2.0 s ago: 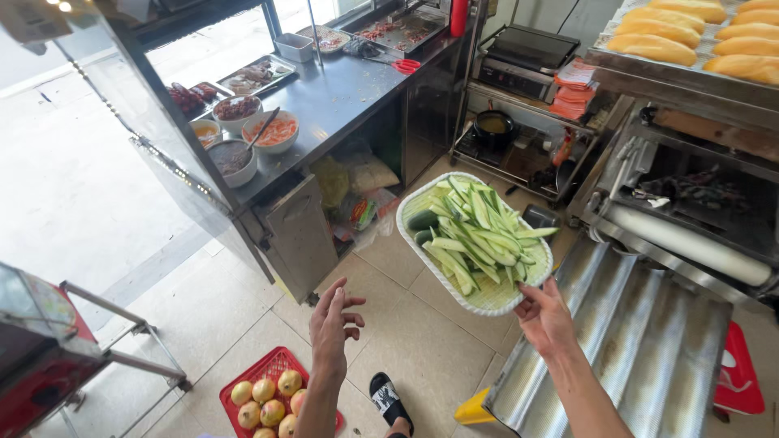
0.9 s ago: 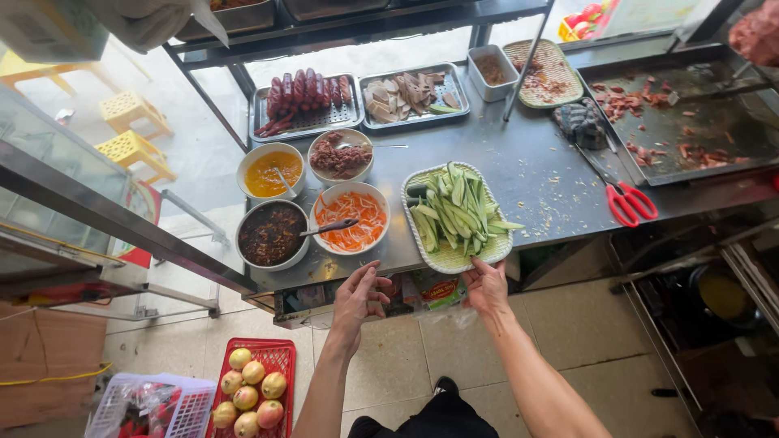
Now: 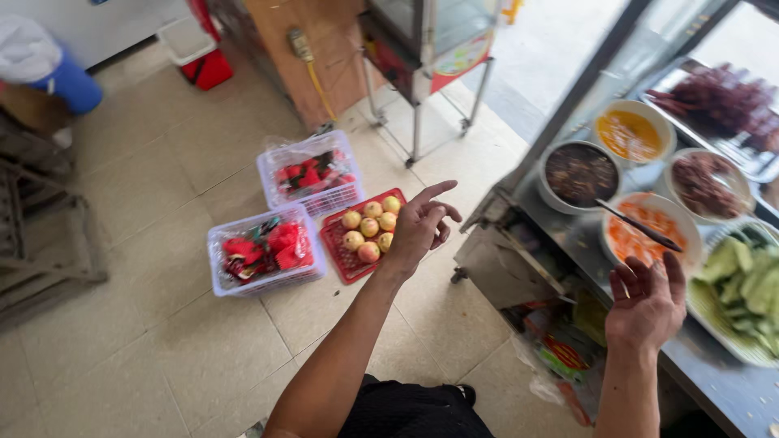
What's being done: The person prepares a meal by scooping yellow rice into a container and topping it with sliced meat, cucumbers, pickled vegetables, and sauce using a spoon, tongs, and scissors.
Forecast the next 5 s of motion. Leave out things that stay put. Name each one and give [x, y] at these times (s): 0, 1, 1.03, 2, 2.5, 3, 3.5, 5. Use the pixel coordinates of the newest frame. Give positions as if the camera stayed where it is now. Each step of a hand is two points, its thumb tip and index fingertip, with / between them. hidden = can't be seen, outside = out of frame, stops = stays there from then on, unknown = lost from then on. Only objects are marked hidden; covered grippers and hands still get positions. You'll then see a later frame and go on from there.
left hand: [443, 211]/[456, 184] outside outside outside outside outside outside outside
right hand: [660, 271]/[668, 253] [186, 111]/[184, 106] [179, 108]/[177, 103] outside outside outside outside outside

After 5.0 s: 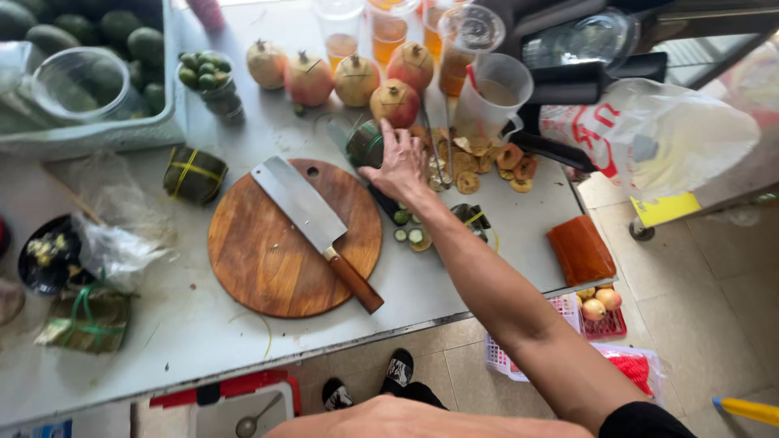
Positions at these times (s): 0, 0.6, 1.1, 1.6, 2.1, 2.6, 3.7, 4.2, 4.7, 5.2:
leaf-wrapped roll with yellow string: [470, 224] [470, 224] [470, 224] [470, 224] [470, 224] [470, 224] [441, 175] [438, 212] [438, 212] hidden
leaf-wrapped parcel with green string: [368, 144] [296, 136] [322, 163] [322, 163] [322, 163] [322, 163] [322, 163] [322, 163] hidden hidden
metal tongs: [439, 144] [439, 144] [439, 144] [647, 217] [609, 189] [566, 214] [495, 226] [495, 226] [495, 226] hidden
pomegranate peel scrap: hidden hidden hidden [461, 163] [479, 167] [493, 169] hidden hidden [693, 415] hidden
left hand: [447, 405]/[493, 401] [319, 395]/[403, 376] [359, 249]/[439, 248] [475, 171]/[453, 159] [487, 165]/[469, 147] [503, 178]/[498, 168] [438, 184]/[404, 152] [529, 245]/[522, 215] [724, 409]/[744, 395] [625, 365]/[606, 342]
right hand: [360, 170]/[383, 119] [312, 157]/[308, 108] [480, 149]/[503, 123] [598, 272]/[616, 246] [541, 205]/[567, 184] [544, 254]/[567, 214] [519, 246]/[530, 215] [507, 252]/[539, 221] [738, 401]/[744, 402] [618, 376]/[616, 366]

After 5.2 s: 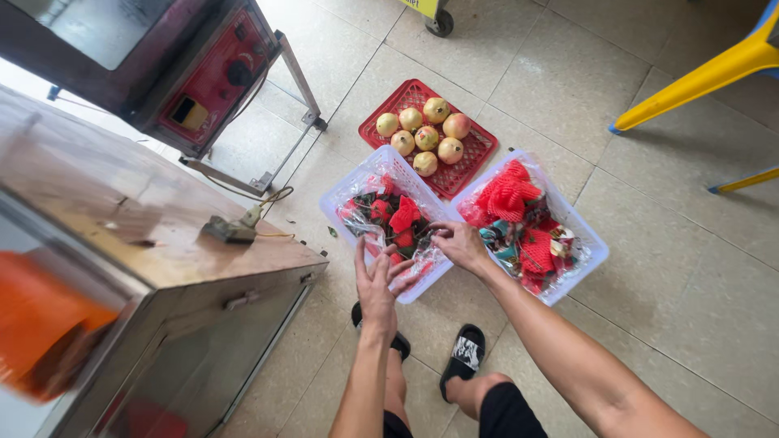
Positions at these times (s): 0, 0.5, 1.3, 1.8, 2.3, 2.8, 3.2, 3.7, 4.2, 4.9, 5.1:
pink-red pomegranate: hidden hidden [382, 173] [387, 202] [385, 213] [364, 209] [384, 214] [387, 220] [403, 171] [457, 95] [449, 105]
red foam fruit net: hidden [385, 176] [383, 174] [393, 204] [384, 212] [404, 192] [401, 202] stops
left hand: [383, 254]/[364, 235] [387, 211]/[374, 211] [355, 187]/[352, 182] [384, 199]/[376, 200] [367, 205]/[379, 202] [359, 207]/[355, 200] [394, 220]/[364, 194] [400, 228]/[368, 193] [379, 182]/[381, 171] [364, 191]/[348, 186] [358, 189]/[352, 183]
right hand: [434, 239]/[432, 227] [391, 190]/[396, 184] [386, 157]/[384, 156] [401, 196]/[406, 197] [392, 200]/[390, 198] [407, 185]/[409, 174] [391, 190]/[382, 195] [388, 197]/[387, 192] [398, 188]/[404, 153] [448, 100]/[469, 77] [443, 108]/[460, 85]

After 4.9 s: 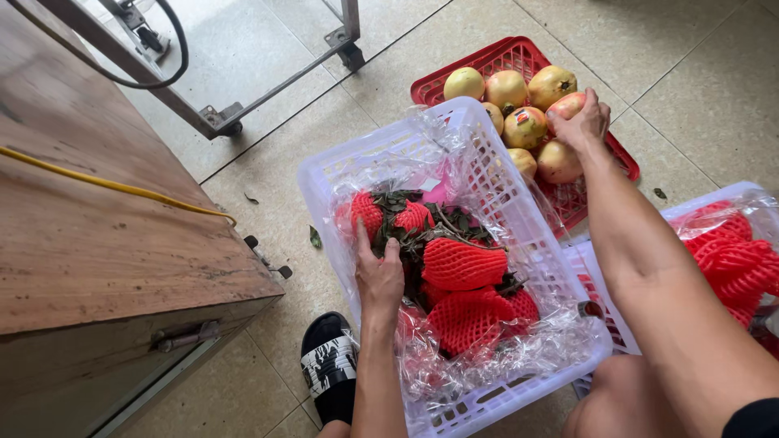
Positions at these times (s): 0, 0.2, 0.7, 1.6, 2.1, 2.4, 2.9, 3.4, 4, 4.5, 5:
pink-red pomegranate: [568, 111] [550, 124] [565, 130] stops
pale yellow pomegranate: hidden hidden hidden [429, 201] [424, 229] [429, 251] [412, 248] [397, 257] [408, 261] [411, 254] [544, 185]
red foam fruit net: [413, 218] [413, 218] [413, 218] [434, 197] [432, 223] [438, 213] [487, 206] [466, 279] stops
left hand: [390, 242]/[359, 223] [379, 237]/[368, 219] [364, 236]/[334, 228] [383, 232]/[365, 219] [408, 226]/[395, 215] [400, 239]/[413, 216] [370, 235]/[401, 220] [353, 239]/[384, 221] [415, 255]/[390, 220] [382, 235]/[386, 214] [425, 242]/[411, 225]
right hand: [548, 117]/[592, 88] [538, 126]/[575, 97] [406, 229]/[420, 232] [440, 193]/[428, 185] [436, 218]/[433, 192] [449, 192]/[445, 190] [455, 197]/[463, 161] [434, 213]/[426, 185] [417, 223]/[406, 215] [432, 220]/[435, 180] [533, 207]/[548, 157]

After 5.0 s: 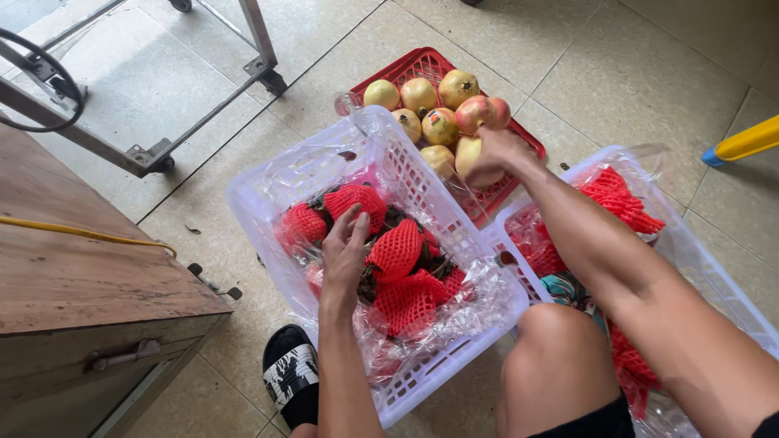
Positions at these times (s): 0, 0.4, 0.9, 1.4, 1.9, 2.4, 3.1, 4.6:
pale yellow pomegranate: [476, 159] [479, 172] [456, 179] stops
orange-yellow pomegranate: hidden hidden hidden [300, 203] [337, 200] [346, 207] [344, 227] [511, 148]
red foam fruit net: [302, 226] [302, 226] [293, 216] [296, 204] [332, 198] [351, 172] [349, 189] [303, 202]
left hand: [361, 215]/[352, 203] [316, 235]/[279, 214] [309, 230]/[273, 219] [288, 225]/[269, 214] [332, 197]/[336, 188] [355, 221]/[332, 193] [363, 210]/[334, 196] [348, 205]/[351, 193]
right hand: [469, 180]/[479, 134] [482, 172]/[471, 145] [322, 232]/[294, 207] [323, 225]/[293, 175] [362, 208]/[343, 164] [373, 166]/[402, 136] [367, 189]/[360, 180] [498, 157]/[521, 128]

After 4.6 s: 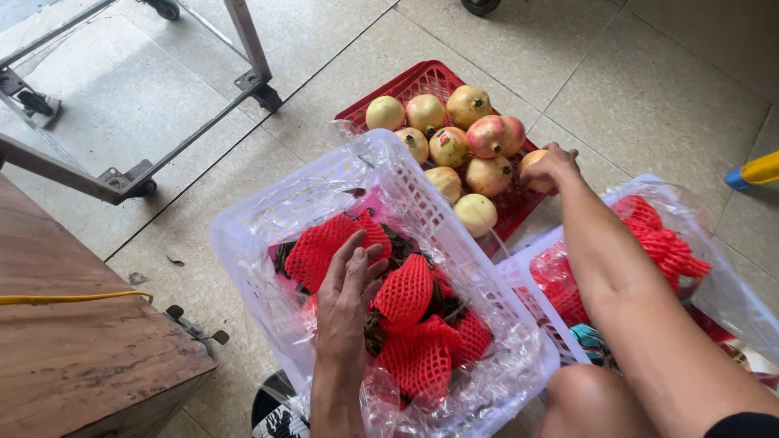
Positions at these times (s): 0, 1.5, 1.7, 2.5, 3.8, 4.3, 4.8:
yellow-green pomegranate: hidden [295, 319] [259, 337] outside [484, 184] [418, 238] [418, 238]
red foam fruit net: [312, 314] [327, 278] [327, 249] [375, 209] [419, 264] stops
left hand: [357, 251]/[361, 231] [327, 304]/[326, 305] [326, 297]/[325, 299] [318, 256]/[348, 236] [354, 272]/[334, 263] [360, 339]/[359, 330] [328, 309]/[312, 297]
right hand: [522, 179]/[549, 148] [344, 305]/[319, 257] [343, 273]/[330, 208] [374, 197]/[369, 192] [472, 182]/[504, 162] [439, 158]/[442, 141] [361, 323]/[347, 313]

